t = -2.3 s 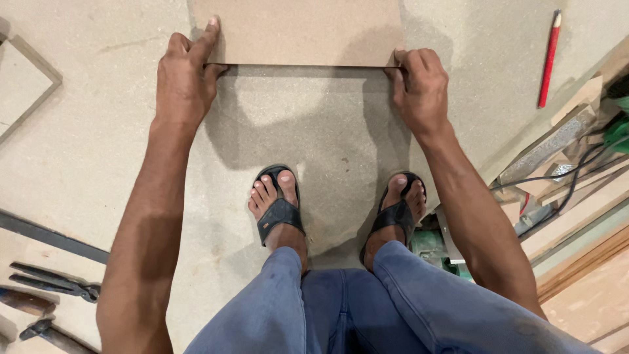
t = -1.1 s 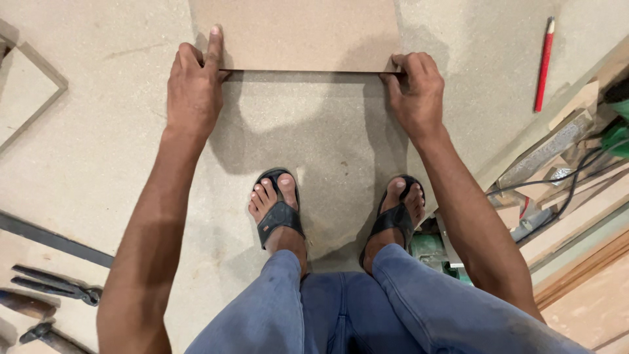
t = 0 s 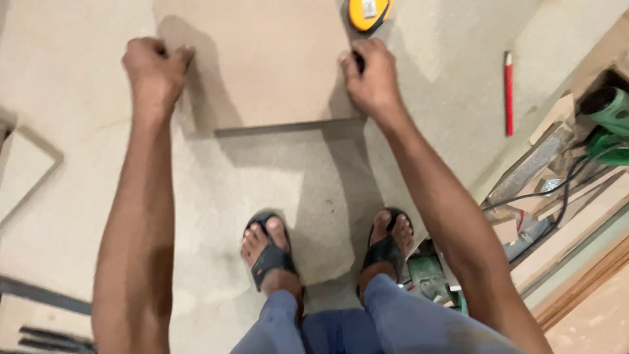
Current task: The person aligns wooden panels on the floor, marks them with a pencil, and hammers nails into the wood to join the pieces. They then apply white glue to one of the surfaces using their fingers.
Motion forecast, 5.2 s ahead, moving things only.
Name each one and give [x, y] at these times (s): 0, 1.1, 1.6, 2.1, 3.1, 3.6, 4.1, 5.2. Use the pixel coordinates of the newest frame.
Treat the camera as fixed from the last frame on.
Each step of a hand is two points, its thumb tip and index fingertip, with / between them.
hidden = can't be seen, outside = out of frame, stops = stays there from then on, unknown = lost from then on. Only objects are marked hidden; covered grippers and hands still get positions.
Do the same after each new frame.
smooth brown MDF panel: [263, 57] [286, 75] [293, 67] [270, 71] [241, 44] [231, 56] [232, 63] [243, 94]
left hand: [189, 49]/[172, 59] [226, 47]/[215, 9] unknown
right hand: [344, 55]/[353, 47] [330, 34]/[331, 2] [334, 23]/[339, 12] [339, 38]/[344, 22] [275, 155]/[264, 129] [337, 34]/[334, 19] unknown

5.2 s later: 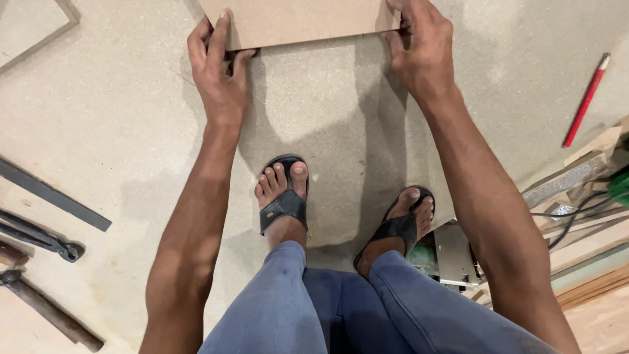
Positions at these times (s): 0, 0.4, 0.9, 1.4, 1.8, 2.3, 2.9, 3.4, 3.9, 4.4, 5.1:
smooth brown MDF panel: [303, 18] [302, 11] [302, 4] [300, 7] [306, 7] [304, 5] outside outside outside outside outside
left hand: [249, 50]/[228, 14] [253, 52]/[224, 9] [248, 50]/[222, 9] [248, 50]/[221, 10] [248, 50]/[224, 9] [248, 48]/[224, 7] [236, 46]/[219, 4] [247, 43]/outside [243, 19]/outside outside outside
right hand: [386, 28]/[389, 0] [383, 27]/outside [383, 30]/[391, 1] [382, 26]/[391, 1] [382, 30]/[395, 2] [378, 30]/[390, 4] [380, 30]/outside [385, 37]/outside [387, 23]/outside outside outside

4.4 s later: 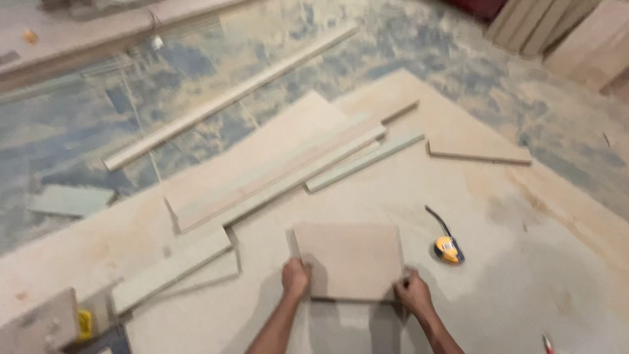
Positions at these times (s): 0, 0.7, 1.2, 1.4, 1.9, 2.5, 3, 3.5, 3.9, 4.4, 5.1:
smooth brown MDF panel: [350, 261] [351, 266] [354, 256] [350, 248] [337, 257] [336, 250] [337, 247] [337, 247] [333, 232] [327, 269] [327, 291]
pale plywood panel: hidden hidden hidden hidden hidden hidden hidden [359, 287] [344, 256] [338, 234] [331, 255]
left hand: [311, 261]/[302, 263] [315, 253]/[304, 253] [321, 249]/[309, 252] [322, 265]/[310, 268] [302, 300]/[301, 299] [302, 285]/[298, 288] [301, 277]/[291, 277] [343, 281]/[347, 255] [332, 251]/[336, 227] [311, 234]/[305, 231] [329, 284]/[338, 299]
right hand: [394, 280]/[406, 269] [395, 263]/[404, 261] [398, 256]/[407, 258] [396, 260]/[405, 264] [395, 289]/[401, 274] [389, 271]/[393, 272] [385, 263]/[384, 269] [382, 263]/[376, 265] [389, 225]/[371, 232] [381, 259]/[365, 260] [381, 256]/[385, 257]

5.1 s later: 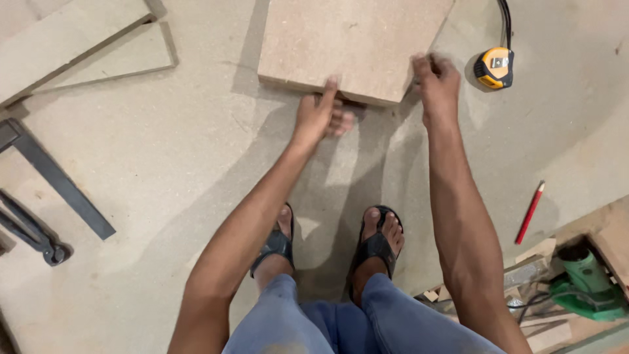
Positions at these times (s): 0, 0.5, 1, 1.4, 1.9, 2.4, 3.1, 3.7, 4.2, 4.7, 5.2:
pale plywood panel: [349, 41] [349, 47] [356, 45] [356, 36] [356, 16] [352, 20] [354, 27] [348, 55] [347, 58] stops
left hand: [336, 88]/[340, 108] [315, 100]/[305, 64] [294, 72]/[266, 58] [290, 61]/[269, 45] [297, 12]/outside [297, 16]/[282, 22] [293, 52]/[279, 14] [278, 83]/[290, 53] [270, 80]/[287, 54] [282, 83]/[287, 52] [284, 83]/[291, 50]
right hand: [418, 61]/[420, 61] [440, 120]/[450, 109] [399, 103]/[419, 85] [403, 83]/[408, 80] [414, 43]/[429, 30] [412, 44]/[427, 31] [409, 82]/[425, 54] [387, 103]/[400, 80] [387, 100]/[399, 81] [386, 104]/[399, 83] [389, 106]/[404, 76]

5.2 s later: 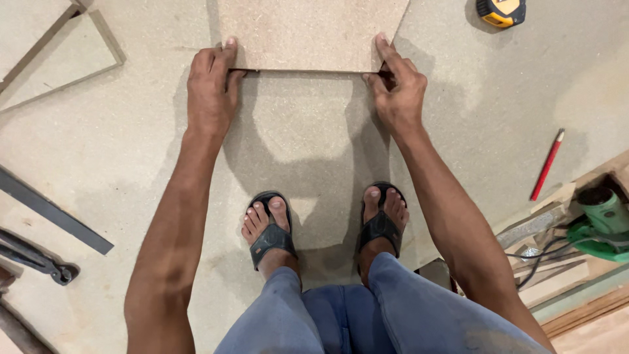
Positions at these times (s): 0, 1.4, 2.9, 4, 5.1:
smooth brown MDF panel: hidden hidden [259, 4] outside outside
pale plywood panel: [309, 31] [305, 20] outside outside outside
red carpenter pencil: [547, 165] [547, 165] [555, 128] [440, 50] [435, 59]
left hand: [242, 71]/[236, 33] [226, 61]/[203, 41] [307, 27]/outside [342, 22]/outside [343, 20]/outside
right hand: [369, 76]/[380, 37] [381, 49]/[382, 51] [539, 143]/[545, 125] [416, 23]/[412, 14] [413, 35]/[408, 30]

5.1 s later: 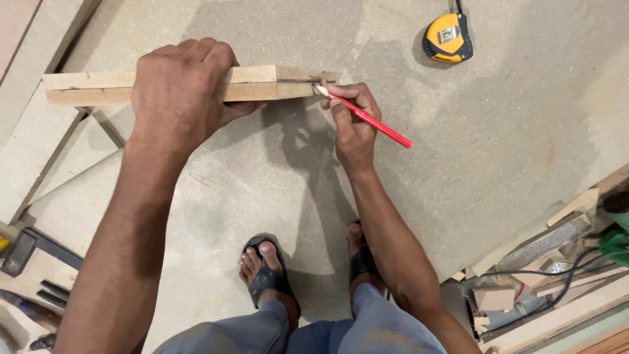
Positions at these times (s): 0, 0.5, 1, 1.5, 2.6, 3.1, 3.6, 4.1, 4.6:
smooth brown MDF panel: [192, 94] [190, 92] [186, 97] [225, 104] [233, 94] [233, 94] [231, 98] [231, 114] [282, 145]
pale plywood panel: [189, 77] [185, 76] [175, 77] [196, 74] [201, 61] [204, 61] [203, 63] [218, 95] [263, 83]
red carpenter pencil: [364, 116] [362, 118] [372, 129] [187, 135] [190, 122] [194, 117] [183, 114] [258, 155] [313, 167]
left hand: [260, 101]/[220, 73] [257, 100]/[217, 73] [232, 111]/[188, 73] [233, 114]/[178, 76] [236, 106]/[186, 65] [237, 105]/[188, 64] [237, 107]/[186, 70] [234, 113]/[191, 82] [249, 119]/[243, 112]
right hand: [334, 99]/[330, 95] [335, 99]/[331, 97] [341, 92]/[345, 81] [225, 87]/[216, 81] [235, 82]/[228, 83] [234, 82]/[227, 84] [228, 65]/[218, 65] [288, 134]/[272, 92] [332, 132]/[319, 126]

